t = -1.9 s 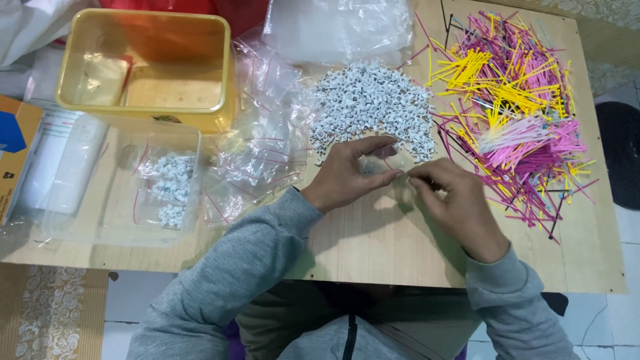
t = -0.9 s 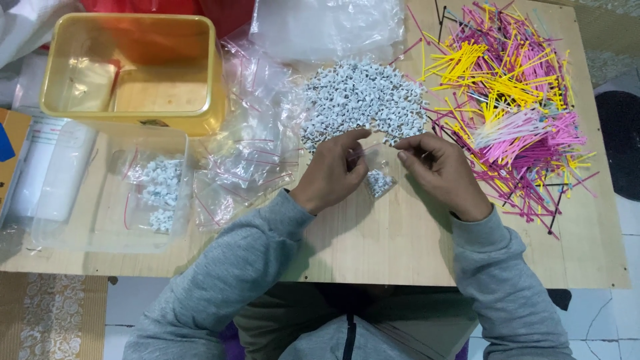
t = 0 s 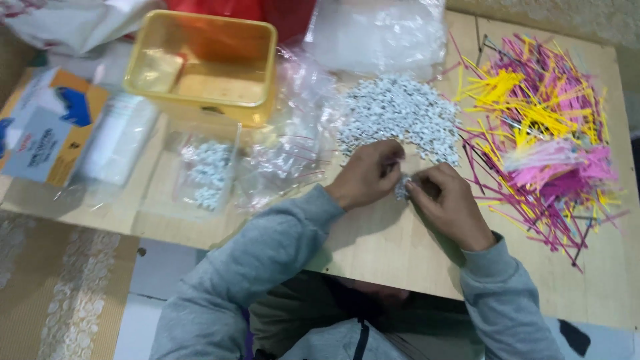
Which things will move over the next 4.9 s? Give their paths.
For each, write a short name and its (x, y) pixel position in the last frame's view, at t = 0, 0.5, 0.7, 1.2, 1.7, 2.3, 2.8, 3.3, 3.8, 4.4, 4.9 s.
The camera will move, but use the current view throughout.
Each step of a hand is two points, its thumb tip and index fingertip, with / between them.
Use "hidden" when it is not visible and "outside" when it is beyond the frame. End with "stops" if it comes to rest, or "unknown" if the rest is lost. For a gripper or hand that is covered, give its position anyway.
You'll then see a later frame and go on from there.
small clear zip bag of white cable clips: (403, 183) (396, 183) (348, 141) (233, 70) (258, 91) stops
left hand: (397, 164)/(404, 153) (381, 169)/(385, 158) (333, 140)/(335, 115) (224, 61)/(225, 41) (260, 57)/(255, 38) (386, 133)/(395, 121) (372, 136)/(387, 131) (372, 139)/(382, 135) (379, 145)/(386, 141) (379, 152)/(385, 151) (379, 163)/(388, 156)
right hand: (408, 187)/(413, 178) (411, 183)/(412, 176) (364, 143)/(369, 134) (243, 67)/(246, 61) (365, 87)/(368, 77) (413, 144)/(414, 141) (407, 149)/(407, 141) (400, 156)/(400, 145) (401, 154)/(400, 144) (408, 150)/(406, 145) (410, 151)/(405, 147)

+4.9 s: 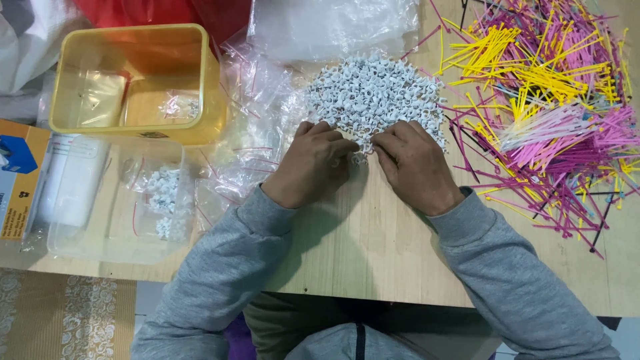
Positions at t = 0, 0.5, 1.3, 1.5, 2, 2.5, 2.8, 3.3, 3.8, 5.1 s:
small bunch of white cable clips: hidden (357, 161) (356, 165) (359, 166) (358, 170) (360, 177) (360, 183) stops
left hand: (345, 164)/(354, 154) (335, 170)/(340, 165) (347, 173)/(355, 153) (348, 178)/(351, 166) (350, 180)/(352, 164) (341, 188)/(349, 168) (347, 194)/(352, 180) (347, 184)/(356, 173) (319, 149)/(337, 131) (346, 155)/(349, 153)
right hand: (376, 146)/(371, 141) (362, 161)/(365, 153) (371, 165)/(369, 156) (374, 165)/(374, 158) (374, 165)/(376, 159) (375, 181)/(376, 176) (364, 186)/(366, 180) (379, 175)/(365, 167) (402, 147)/(389, 134) (386, 151)/(384, 142)

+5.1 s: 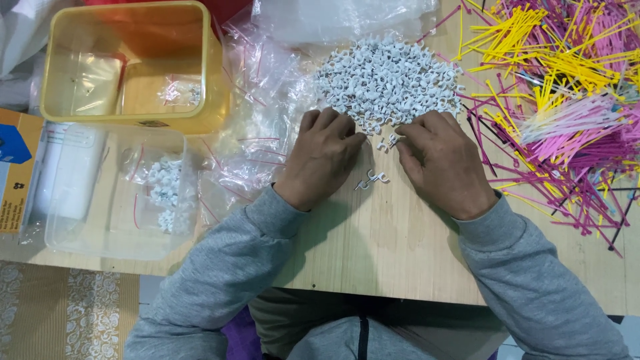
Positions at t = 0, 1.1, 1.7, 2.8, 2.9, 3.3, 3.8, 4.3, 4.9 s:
left hand: (357, 146)/(360, 143) (348, 141)/(356, 134) (361, 165)/(372, 162) (368, 157)/(376, 135) (374, 158)/(378, 139) (362, 150)/(369, 136) (349, 161)/(361, 147) (355, 187)/(360, 171) (338, 163)/(348, 145)
right hand: (400, 142)/(398, 132) (394, 148)/(388, 141) (414, 134)/(410, 117) (392, 144)/(384, 139) (390, 143)/(383, 137) (398, 139)/(396, 132) (380, 155)/(377, 153) (384, 188)/(377, 158) (384, 180)/(378, 165)

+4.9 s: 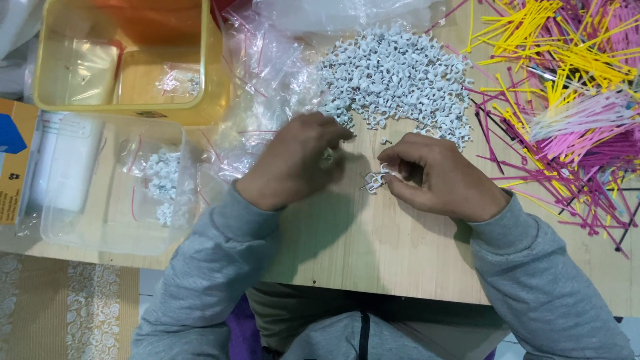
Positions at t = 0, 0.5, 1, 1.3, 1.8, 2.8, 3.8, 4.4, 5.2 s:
left hand: (341, 159)/(351, 141) (314, 164)/(319, 154) (343, 179)/(344, 176) (349, 192)/(350, 188) (359, 203)/(369, 174) (326, 134)/(330, 118) (378, 150)/(383, 140) (363, 155)/(375, 135) (354, 169)/(367, 156)
right hand: (388, 178)/(382, 163) (376, 183)/(368, 168) (395, 172)/(382, 163) (400, 190)/(382, 169) (398, 190)/(384, 166) (388, 154)/(381, 143) (388, 150)/(379, 134) (397, 143)/(389, 133) (380, 158)/(374, 148)

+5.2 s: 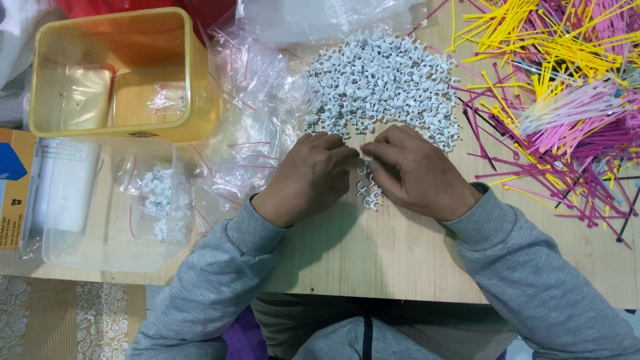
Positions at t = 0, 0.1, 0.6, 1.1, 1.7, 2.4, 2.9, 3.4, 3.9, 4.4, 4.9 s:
left hand: (344, 172)/(357, 159) (335, 163)/(346, 150) (325, 134)/(328, 118) (330, 131)/(333, 127) (344, 133)/(346, 128) (368, 195)/(368, 169) (337, 164)/(340, 153) (313, 130)/(316, 113) (304, 131)/(305, 113) (349, 170)/(360, 155) (354, 200)/(364, 178)
right hand: (368, 160)/(362, 151) (366, 165)/(361, 158) (374, 158)/(366, 154) (369, 156)/(365, 149) (369, 154)/(365, 149) (378, 200)/(371, 153) (375, 195)/(371, 164) (377, 169)/(368, 155) (373, 174)/(367, 156) (391, 168)/(376, 155) (384, 197)/(373, 166)

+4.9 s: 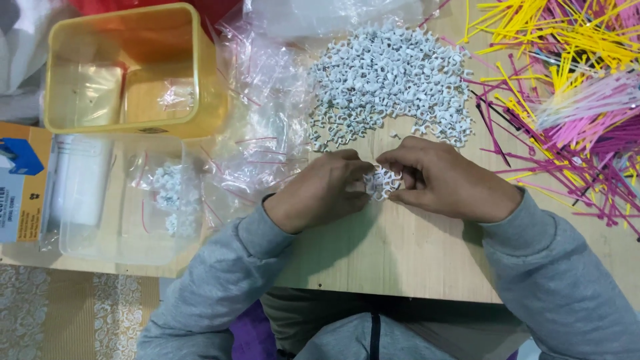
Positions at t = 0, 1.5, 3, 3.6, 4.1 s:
left hand: (364, 198)/(374, 176) (346, 129)/(354, 121) (330, 124)/(343, 111) (328, 138)/(333, 135) (331, 133)/(335, 127)
right hand: (394, 195)/(384, 163) (388, 173)/(381, 160) (391, 145)/(387, 136) (392, 174)/(383, 171) (395, 181)/(391, 180)

